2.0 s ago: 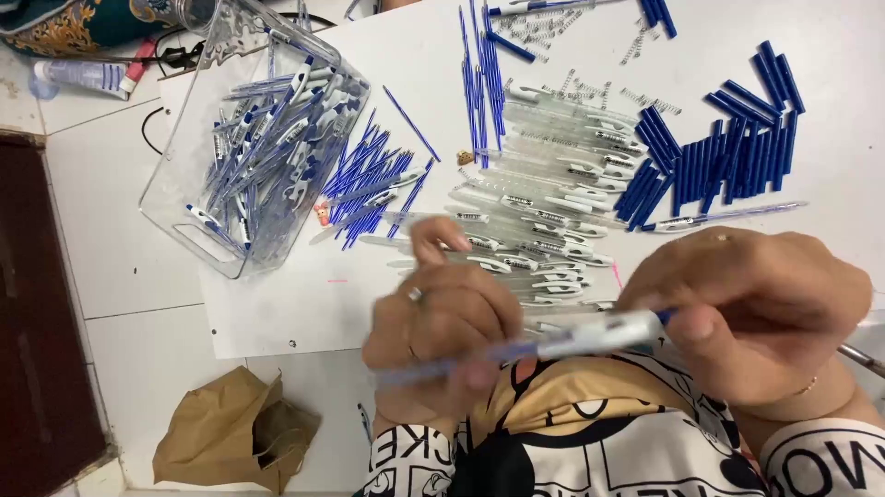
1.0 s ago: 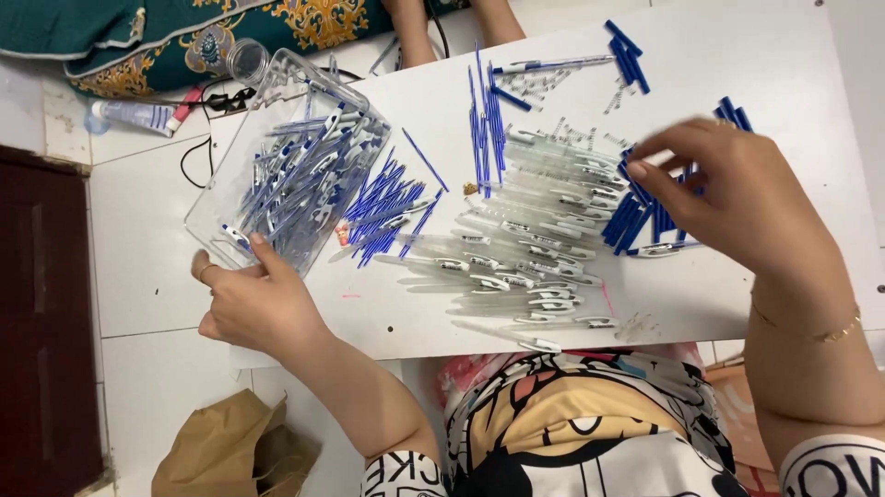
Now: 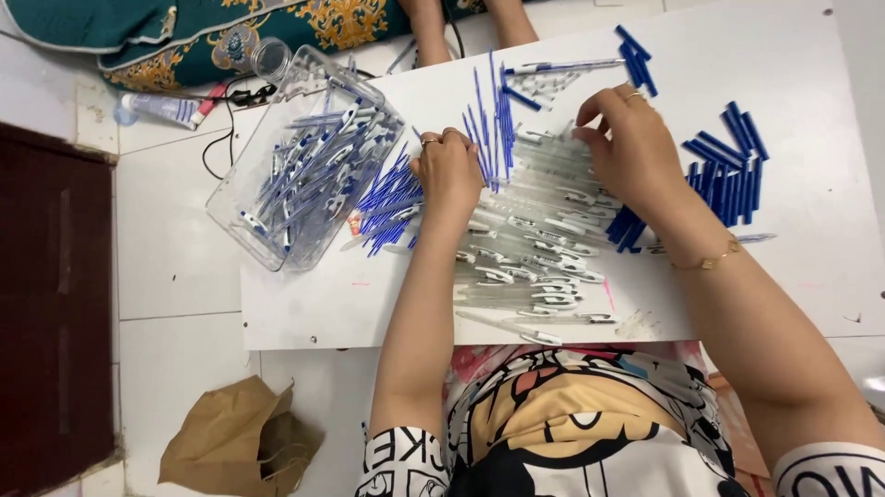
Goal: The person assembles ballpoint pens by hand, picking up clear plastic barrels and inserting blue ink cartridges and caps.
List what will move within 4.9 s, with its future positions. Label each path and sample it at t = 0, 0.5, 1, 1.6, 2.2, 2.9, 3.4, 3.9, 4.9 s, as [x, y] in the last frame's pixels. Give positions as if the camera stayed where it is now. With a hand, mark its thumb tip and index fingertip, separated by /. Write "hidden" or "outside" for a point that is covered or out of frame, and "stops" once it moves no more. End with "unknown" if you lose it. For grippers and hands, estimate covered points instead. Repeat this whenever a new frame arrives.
blue ink cartridge: [470, 138] [454, 144] [453, 149] [430, 122] [418, 104] [500, 129] [541, 142] stops
left hand: [471, 149]/[469, 146] [464, 154]/[460, 161] [452, 149]/[461, 151] [447, 134]/[455, 123] [416, 115]/[417, 115] [508, 129]/[516, 123] [539, 153]/[543, 138] [540, 152]/[544, 137] [544, 145]/[548, 142]
right hand: [585, 129]/[584, 125] [575, 136]/[575, 133] [571, 132]/[579, 132] [525, 318]/[500, 333] [510, 319]/[511, 309] [570, 131]/[573, 124] [591, 104]/[596, 106] [587, 108]/[595, 108] [592, 111]/[594, 110]

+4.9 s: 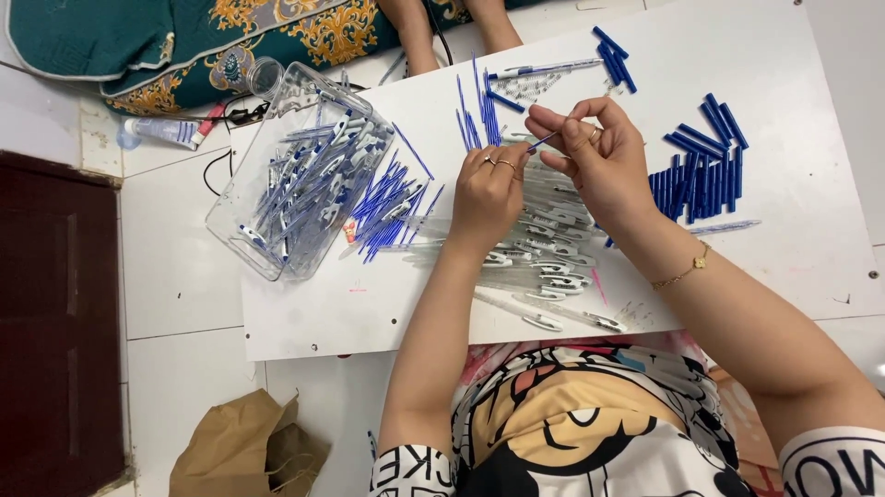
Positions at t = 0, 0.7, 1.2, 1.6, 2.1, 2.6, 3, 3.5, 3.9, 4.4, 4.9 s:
blue ink cartridge: [528, 148] [502, 143] [478, 131] [492, 145] [467, 131] [479, 132] [511, 105] [520, 100] [526, 101] [528, 108] [534, 119]
blue pen cap: hidden hidden hidden [612, 121] [565, 118] [554, 129] [570, 111] [579, 104] [588, 97] [589, 97] [581, 107]
clear pen barrel: hidden hidden hidden hidden hidden hidden hidden [526, 176] [424, 128] [425, 132] [437, 137]
left hand: [527, 154]/[530, 150] [506, 142]/[511, 128] [488, 133]/[486, 150] [481, 133]/[483, 140] [457, 129]/[456, 129] [469, 132]/[468, 132] [528, 179]/[527, 162] [514, 177]/[528, 173] [417, 135]/[412, 128] [416, 137]/[414, 130] [425, 137]/[424, 134]
right hand: [569, 119]/[572, 118] [621, 80]/[628, 76] [637, 160]/[662, 157] [594, 136]/[598, 126] [577, 114]/[571, 117] [564, 126]/[559, 125] [581, 109]/[573, 109] [587, 108]/[586, 107] [602, 98]/[598, 99] [598, 95]/[598, 98] [592, 104]/[594, 105]

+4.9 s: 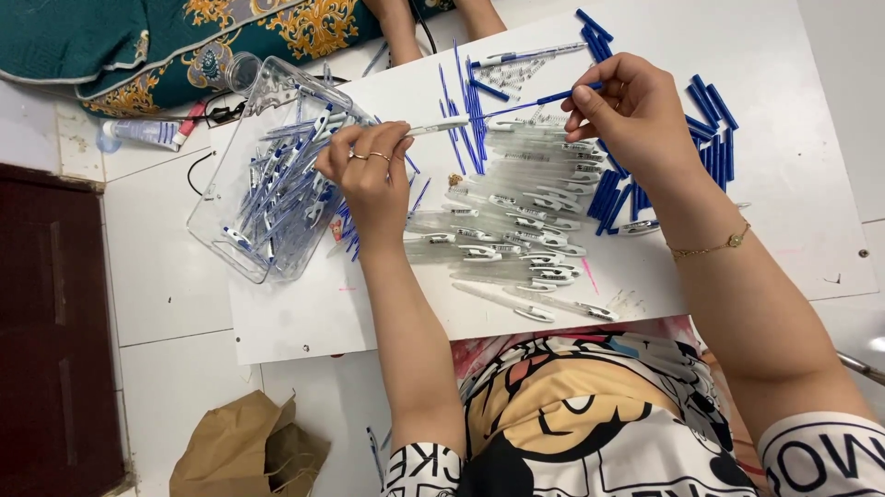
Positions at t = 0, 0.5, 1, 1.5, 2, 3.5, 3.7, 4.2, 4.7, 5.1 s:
blue ink cartridge: [517, 108] [504, 121] [504, 127] [498, 133] [497, 135] hidden hidden hidden hidden hidden
blue pen cap: [564, 94] [556, 105] [560, 106] [557, 114] [552, 110] hidden hidden hidden hidden hidden
clear pen barrel: [419, 130] [467, 132] [487, 132] [495, 134] [494, 137] hidden hidden hidden hidden hidden
left hand: [407, 131]/[406, 127] [464, 134]/[463, 133] [475, 138]/[472, 135] [483, 142]/[482, 136] [488, 142]/[486, 137] [289, 176]/[265, 149] [431, 142]/[429, 119] [448, 141]/[429, 143] [450, 142]/[428, 157] [401, 146]/[395, 143]
right hand: [575, 91]/[577, 91] [560, 104]/[564, 101] [556, 109]/[556, 108] [546, 122]/[543, 112] [553, 115]/[542, 87] [574, 95]/[566, 86] [549, 118]/[549, 104] [571, 106]/[552, 100] [573, 120]/[563, 118] [589, 127]/[565, 123]

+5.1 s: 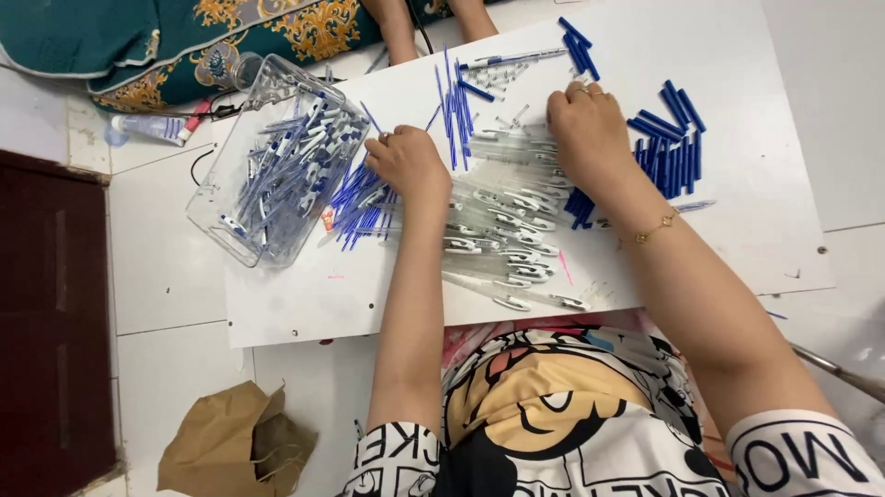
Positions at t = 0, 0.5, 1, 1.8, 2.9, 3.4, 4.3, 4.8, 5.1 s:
blue ink cartridge: [434, 115] [446, 137] [476, 142] [501, 140] [580, 82] [545, 124] [519, 126] stops
clear pen barrel: hidden hidden hidden hidden [483, 137] [472, 147] [446, 149] stops
blue pen cap: hidden hidden hidden hidden hidden hidden [661, 134] [629, 86] [594, 81]
left hand: [405, 143]/[399, 139] [433, 143]/[438, 144] [453, 149]/[466, 146] [491, 144]/[499, 130] [494, 138]/[493, 131] [506, 145]/[509, 129] [496, 137]/[488, 139] stops
right hand: [586, 127]/[563, 123] [526, 123]/[520, 116] [524, 130]/[514, 128] [517, 139]/[514, 141] [543, 98]/[551, 99] [507, 137]/[517, 136] [658, 144]/[673, 132] [627, 80]/[632, 95] [589, 78]/[587, 83]

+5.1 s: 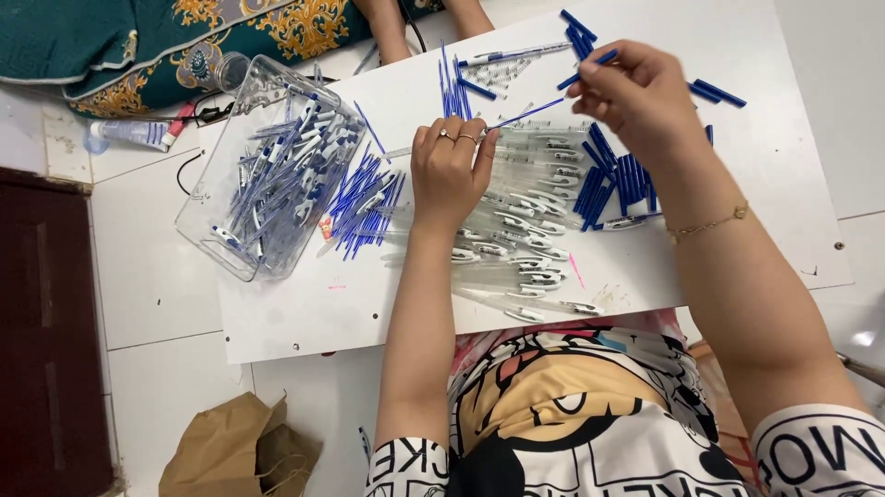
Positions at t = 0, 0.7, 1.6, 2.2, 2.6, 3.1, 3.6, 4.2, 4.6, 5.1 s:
clear pen barrel: [437, 142] [433, 144] [475, 150] [483, 151] [370, 119] hidden hidden hidden hidden hidden
blue pen cap: [588, 70] [578, 79] [545, 124] [532, 137] [413, 109] hidden hidden hidden hidden hidden
left hand: [494, 131]/[483, 128] [487, 127]/[477, 125] [511, 150]/[515, 117] [518, 149]/[531, 119] [383, 126]/[394, 96] [309, 142]/[258, 135] [469, 139]/[441, 135] [426, 160]/[426, 182] [425, 163]/[424, 181] [433, 159]/[432, 184]
right hand: [582, 68]/[580, 73] [571, 79]/[572, 76] [525, 130]/[532, 137] [523, 143]/[538, 145] [538, 121]/[545, 113] [555, 104]/[555, 109] [554, 130]/[524, 119] [575, 134]/[547, 136] [553, 123]/[543, 128] [550, 125]/[542, 131]

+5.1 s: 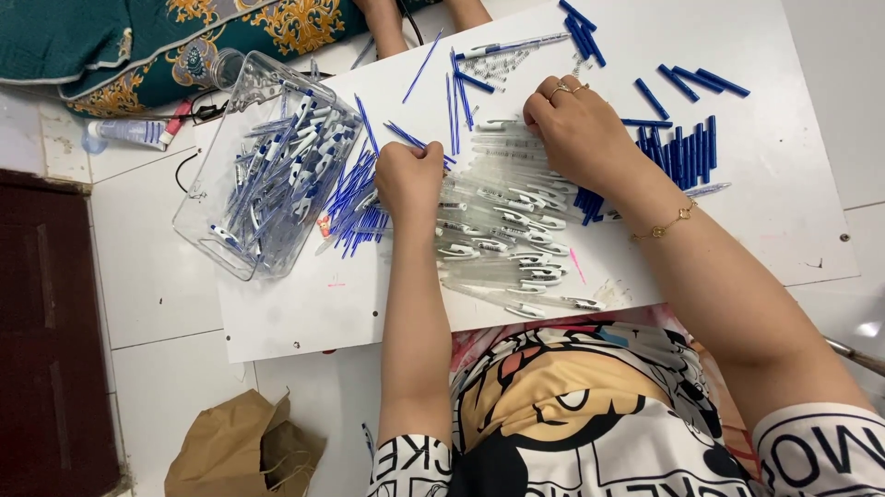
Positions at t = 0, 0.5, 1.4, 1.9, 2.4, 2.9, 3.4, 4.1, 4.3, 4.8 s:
blue ink cartridge: [418, 145] [417, 146] [478, 121] [485, 123] [551, 96] [588, 53] [580, 55] [606, 42] [606, 41] [614, 39]
clear pen barrel: hidden hidden hidden hidden hidden [522, 130] [513, 134] [489, 106] stops
left hand: [429, 152]/[427, 177] [421, 149]/[415, 175] [471, 127]/[474, 127] [472, 127]/[474, 128] [494, 118]/[462, 75] [512, 158]/[511, 137] [505, 158]/[504, 147] [464, 120]/[462, 116] stops
right hand: [546, 116]/[538, 121] [545, 117]/[537, 123] [535, 97]/[527, 95] [528, 109]/[519, 108] [535, 104]/[529, 103] [545, 80]/[563, 78] [542, 88]/[561, 91] [565, 59]/[572, 61] [567, 57]/[574, 59] [571, 54]/[580, 55]

